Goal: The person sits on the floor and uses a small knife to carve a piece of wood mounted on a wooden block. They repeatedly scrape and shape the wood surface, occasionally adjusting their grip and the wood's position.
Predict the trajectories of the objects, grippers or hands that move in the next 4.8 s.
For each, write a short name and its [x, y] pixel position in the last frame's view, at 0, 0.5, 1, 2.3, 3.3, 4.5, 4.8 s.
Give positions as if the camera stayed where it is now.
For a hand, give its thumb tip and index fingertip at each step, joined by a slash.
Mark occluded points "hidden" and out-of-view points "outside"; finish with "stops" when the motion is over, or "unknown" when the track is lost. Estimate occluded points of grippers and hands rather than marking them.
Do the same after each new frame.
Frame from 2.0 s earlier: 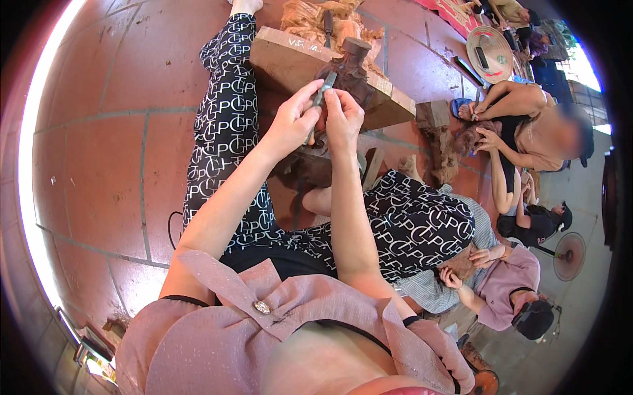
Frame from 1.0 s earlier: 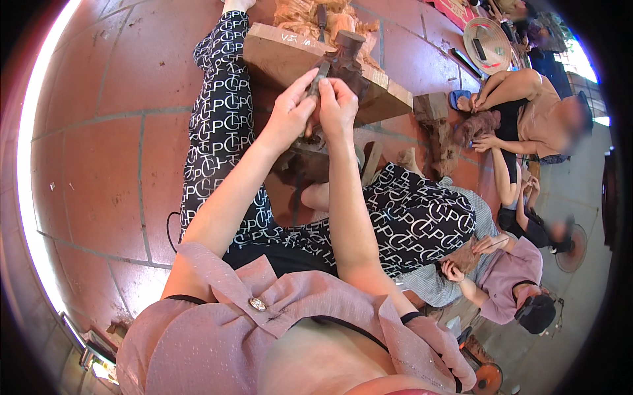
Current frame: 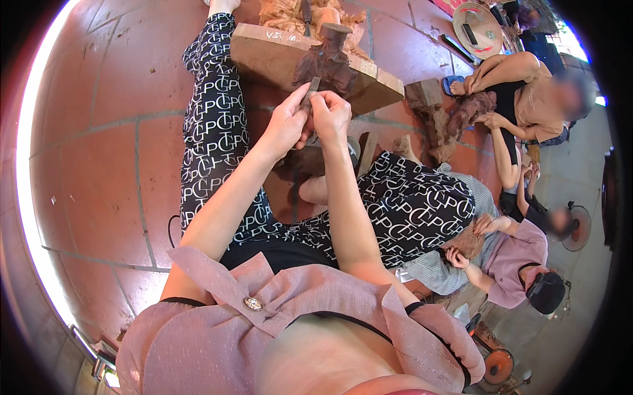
left hand: [309, 109]/[312, 86] [308, 103]/[307, 80] [307, 107]/[308, 82] [305, 103]/[307, 78] [310, 106]/[309, 85] [321, 105]/[322, 86] [318, 103]/[317, 81]

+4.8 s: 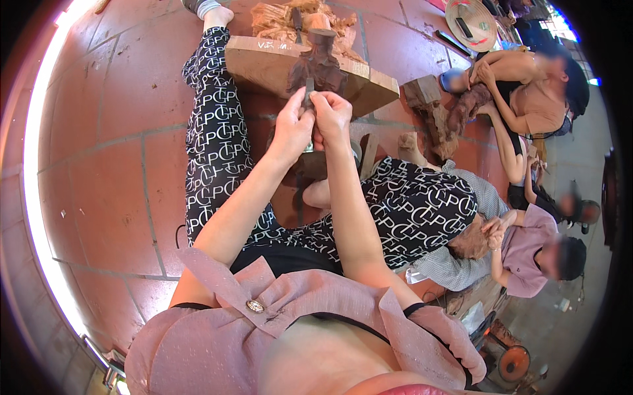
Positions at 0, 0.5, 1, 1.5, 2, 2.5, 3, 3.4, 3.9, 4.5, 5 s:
small metal carving knife: [309, 105] [309, 123] [304, 112] [304, 101] [305, 124] [309, 119] [309, 113] [307, 115] [307, 112] [308, 108] [309, 120]
left hand: [314, 109]/[312, 88] [312, 128]/[318, 109] [309, 110]/[315, 95] [307, 102]/[317, 91] [310, 121]/[317, 109] [315, 117]/[322, 110] [313, 110]/[321, 102] [311, 114]/[319, 109] [312, 109]/[319, 101] [310, 106]/[320, 98] [314, 116]/[324, 109]
right hand: [315, 94]/[309, 104] [315, 108]/[311, 118] [311, 100]/[306, 107] [310, 92]/[304, 98] [312, 112]/[308, 118] [315, 107]/[312, 116] [313, 100]/[311, 110] [313, 102]/[311, 112] [313, 99]/[310, 108] [314, 95]/[310, 106] [315, 104]/[313, 115]

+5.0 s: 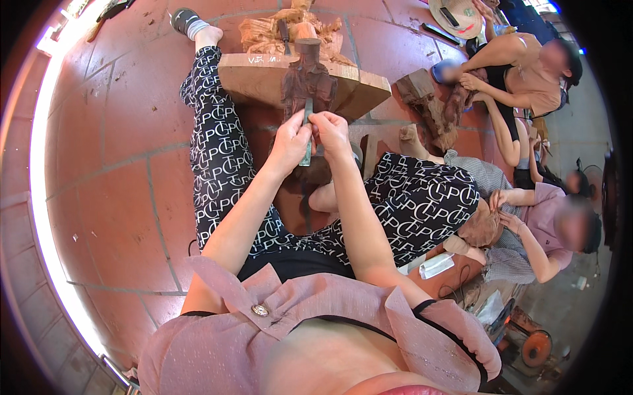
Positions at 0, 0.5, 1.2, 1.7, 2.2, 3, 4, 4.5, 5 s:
left hand: [310, 123]/[320, 115] [309, 121]/[316, 113] [307, 130]/[314, 120] [312, 126]/[318, 116] [318, 120]/[326, 115] [313, 115]/[321, 108] [303, 126]/[306, 105] [303, 127]/[307, 110] [302, 123]/[300, 104]

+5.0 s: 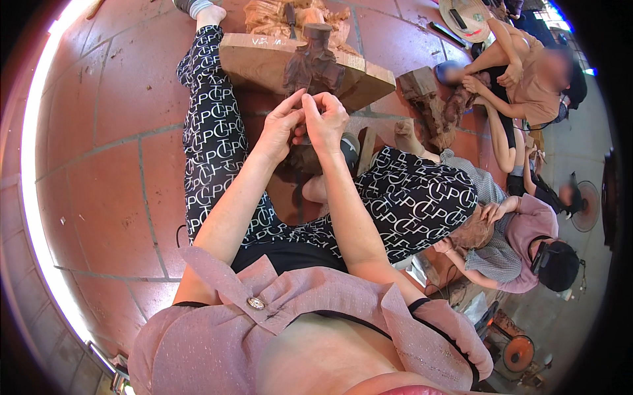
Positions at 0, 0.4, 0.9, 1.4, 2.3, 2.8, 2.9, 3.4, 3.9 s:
small metal carving knife: [305, 107] [304, 107] [311, 118] [308, 112] [311, 115] [317, 113] [318, 112] [321, 115] [319, 121]
left hand: [303, 110]/[302, 91] [305, 108]/[305, 90] [315, 116]/[317, 101] [312, 109]/[310, 92] [314, 120]/[305, 97] [322, 119]/[311, 95] [325, 117]/[313, 92] [327, 120]/[317, 94] [323, 120]/[316, 100]
right hand: [306, 99]/[310, 109] [306, 98]/[310, 108] [316, 100]/[320, 110] [312, 98]/[316, 106] [316, 99]/[315, 107] [319, 97]/[319, 104] [319, 97]/[320, 103] [323, 99]/[325, 105] [320, 102]/[322, 110]

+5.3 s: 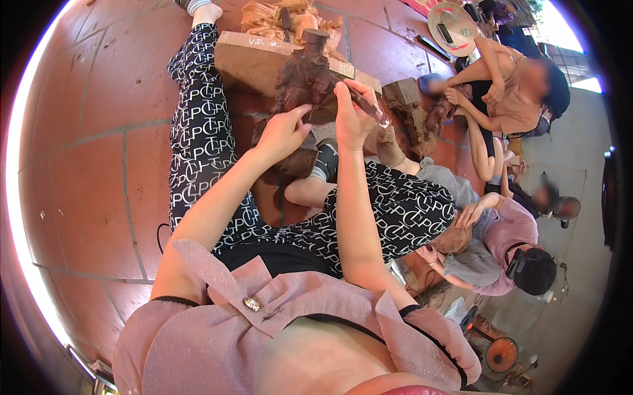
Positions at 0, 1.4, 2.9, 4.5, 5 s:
small metal carving knife: [364, 105] [315, 126] [311, 125] [268, 120] [269, 110]
left hand: [304, 128]/[308, 98] [289, 129]/[273, 110] [287, 135]/[272, 108] [273, 112]/[283, 102] [271, 116]/[278, 95]
right hand: [340, 84]/[346, 82] [298, 106]/[300, 101] [301, 105]/[297, 100] [274, 140]/[278, 112] [266, 140]/[279, 112]

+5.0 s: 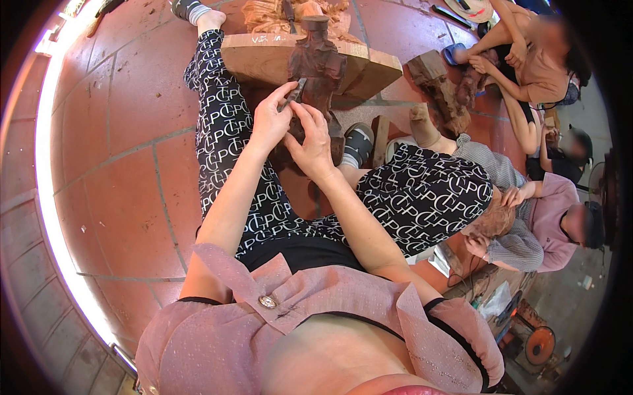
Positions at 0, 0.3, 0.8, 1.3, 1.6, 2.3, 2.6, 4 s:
left hand: [290, 109]/[294, 87] [289, 114]/[292, 95] [291, 103]/[292, 85] [290, 104]/[292, 87] [291, 106]/[293, 89] [292, 115]/[292, 100] [292, 112]/[291, 96] [296, 115]/[294, 101]
right hand: [288, 134]/[295, 105] [283, 139]/[293, 108] [296, 127]/[299, 115] [298, 130]/[297, 122] [297, 131]/[296, 124] [297, 131]/[297, 127] [297, 131]/[296, 127] [306, 121]/[304, 117]

